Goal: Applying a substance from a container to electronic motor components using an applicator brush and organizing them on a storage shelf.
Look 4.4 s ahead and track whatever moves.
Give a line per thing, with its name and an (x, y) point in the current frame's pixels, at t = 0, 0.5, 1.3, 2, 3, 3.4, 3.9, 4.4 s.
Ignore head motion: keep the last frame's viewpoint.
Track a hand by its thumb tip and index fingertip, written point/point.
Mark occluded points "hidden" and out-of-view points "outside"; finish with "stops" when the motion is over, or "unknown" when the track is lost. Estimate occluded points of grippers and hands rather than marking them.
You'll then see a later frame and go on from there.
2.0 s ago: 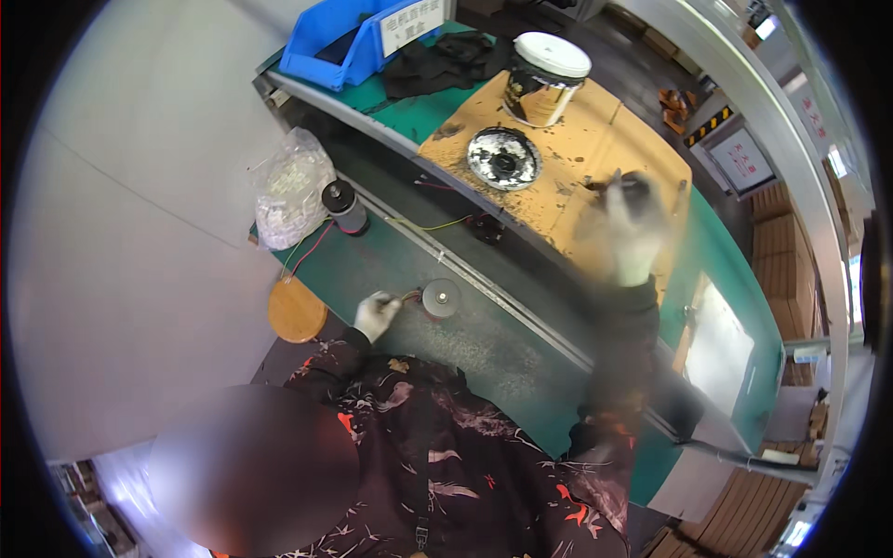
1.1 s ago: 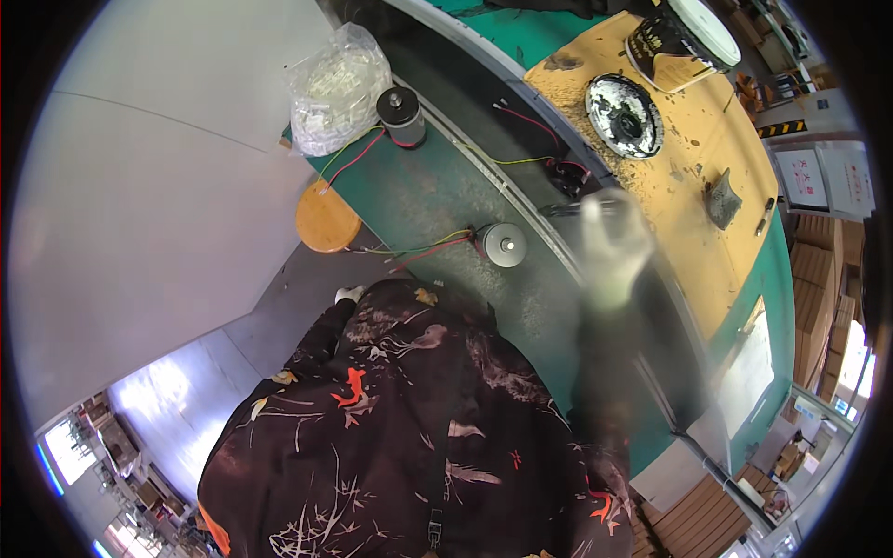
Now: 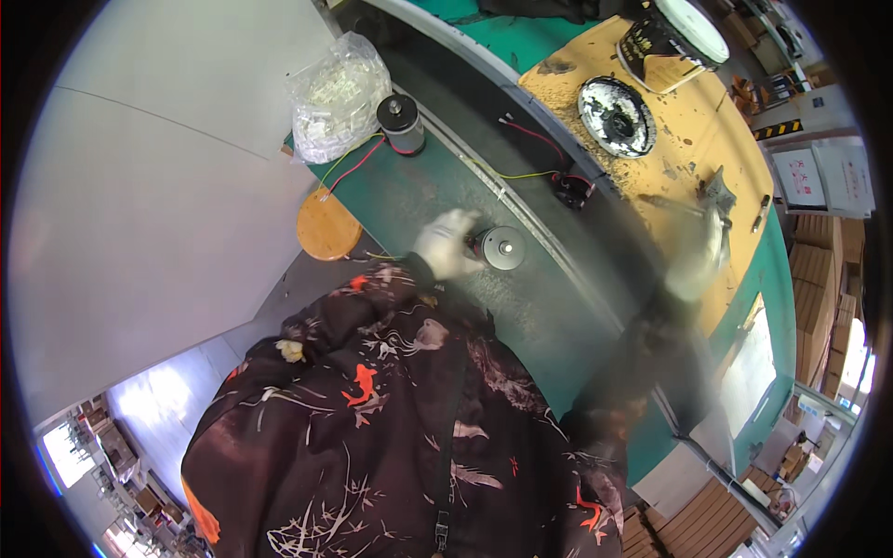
black applicator brush: (681, 208) (675, 197) (682, 207) (696, 213) (689, 224) (664, 130) (664, 141) (504, 227)
cylindrical motor with wires: (500, 248) (428, 199) (370, 154) (361, 156) stops
cylindrical motor with wires: (572, 190) (572, 190) (572, 190) hidden (519, 250) (481, 250) stops
left hand: (471, 260)/(463, 215) (434, 204)/(405, 175) (376, 161)/(340, 138) (572, 225)/(568, 212) (517, 269)/(528, 238) (476, 273)/(488, 229) (424, 257)/(421, 256) (394, 265)/(389, 264)
right hand: (704, 204)/(693, 200) (713, 201)/(697, 190) (716, 206)/(700, 194) (725, 219)/(715, 209) (734, 232)/(726, 212) (695, 131)/(695, 135) (665, 137)/(671, 141) (498, 219)/(506, 227)

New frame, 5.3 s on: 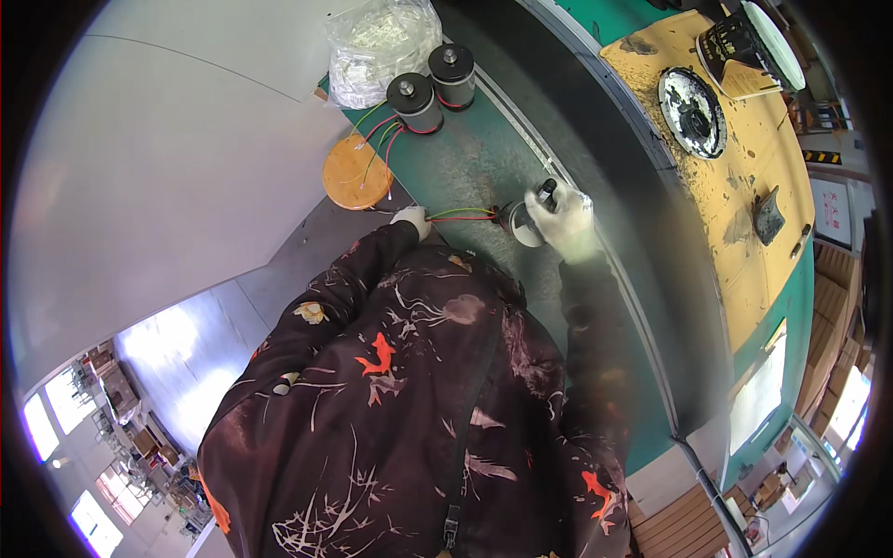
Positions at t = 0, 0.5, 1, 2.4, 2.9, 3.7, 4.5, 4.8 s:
black applicator brush: (539, 197) (622, 254) hidden (746, 239) (746, 239) (746, 239) (746, 239) (752, 248)
cylindrical motor with wires: (522, 223) (524, 220) (499, 143) (493, 119) stops
cylindrical motor with wires: hidden hidden hidden hidden hidden (547, 209) (588, 253) (569, 250)
left hand: (429, 222)/(424, 219) (522, 248)/(529, 194) (497, 161)/(499, 116) (442, 15)/(441, 7) (499, 48)/(505, 43) (506, 253)/(507, 251) (565, 256)/(585, 221) (542, 256)/(562, 213)
right hand: (528, 195)/(544, 203) (662, 262)/(648, 260) (682, 315)/(675, 292) (467, 347)/(467, 348) (468, 316)/(470, 320) (505, 344)/(505, 346) (567, 347)/(564, 349) (734, 271)/(751, 248)

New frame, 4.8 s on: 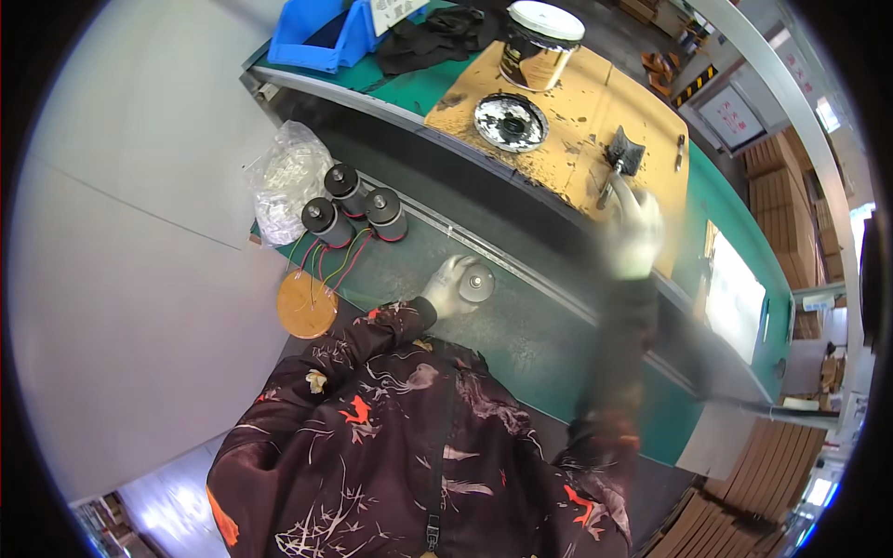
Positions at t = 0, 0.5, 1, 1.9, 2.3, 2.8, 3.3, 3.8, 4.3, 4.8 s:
black applicator brush: (611, 181) (558, 112) (544, 110) (511, 269) (512, 262) (480, 259) (489, 254) (623, 183) (615, 181) hidden
cylindrical motor with wires: (474, 283) (463, 282) (463, 282) (463, 282) (463, 282) (463, 282) (463, 282) (464, 281) (371, 248) (379, 255)
left hand: (469, 305)/(466, 264) (380, 331)/(373, 332) (373, 321)/(365, 323) (373, 329)/(366, 333) (373, 329)/(365, 334) (375, 328)/(367, 334) (392, 322)/(381, 306) (467, 301)/(457, 259) (386, 262)/(358, 232) (330, 155)/(329, 156)
right hand: (610, 210)/(608, 182) (574, 100)/(577, 105) (543, 103)/(554, 106) (516, 261)/(524, 261) (517, 251)/(523, 253) (472, 254)/(478, 255) (493, 245)/(497, 242) (641, 171)/(629, 168) (642, 175)/(630, 170) (669, 205)/(659, 193)

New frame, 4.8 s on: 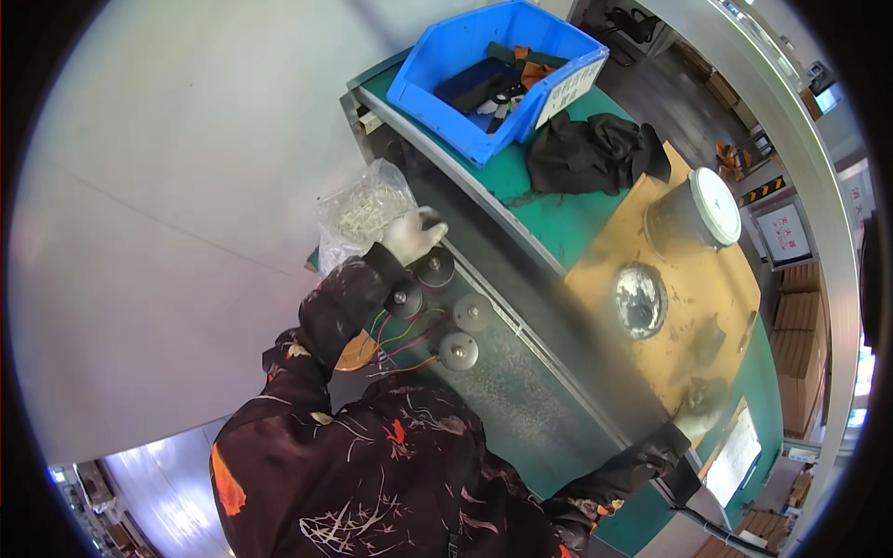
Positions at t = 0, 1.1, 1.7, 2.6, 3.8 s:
black applicator brush: hidden (708, 389) (714, 372) (528, 536) (693, 384)
cylindrical motor with wires: hidden hidden (534, 330) (576, 442) (537, 459)
left hand: (446, 230)/(441, 225) (471, 212)/(472, 202) (518, 379)/(520, 367) (571, 452)/(584, 434) (533, 475)/(536, 459)
right hand: (724, 396)/(721, 383) (729, 403)/(725, 390) (729, 389)/(724, 377) (534, 547)/(533, 542) (678, 384)/(701, 379)

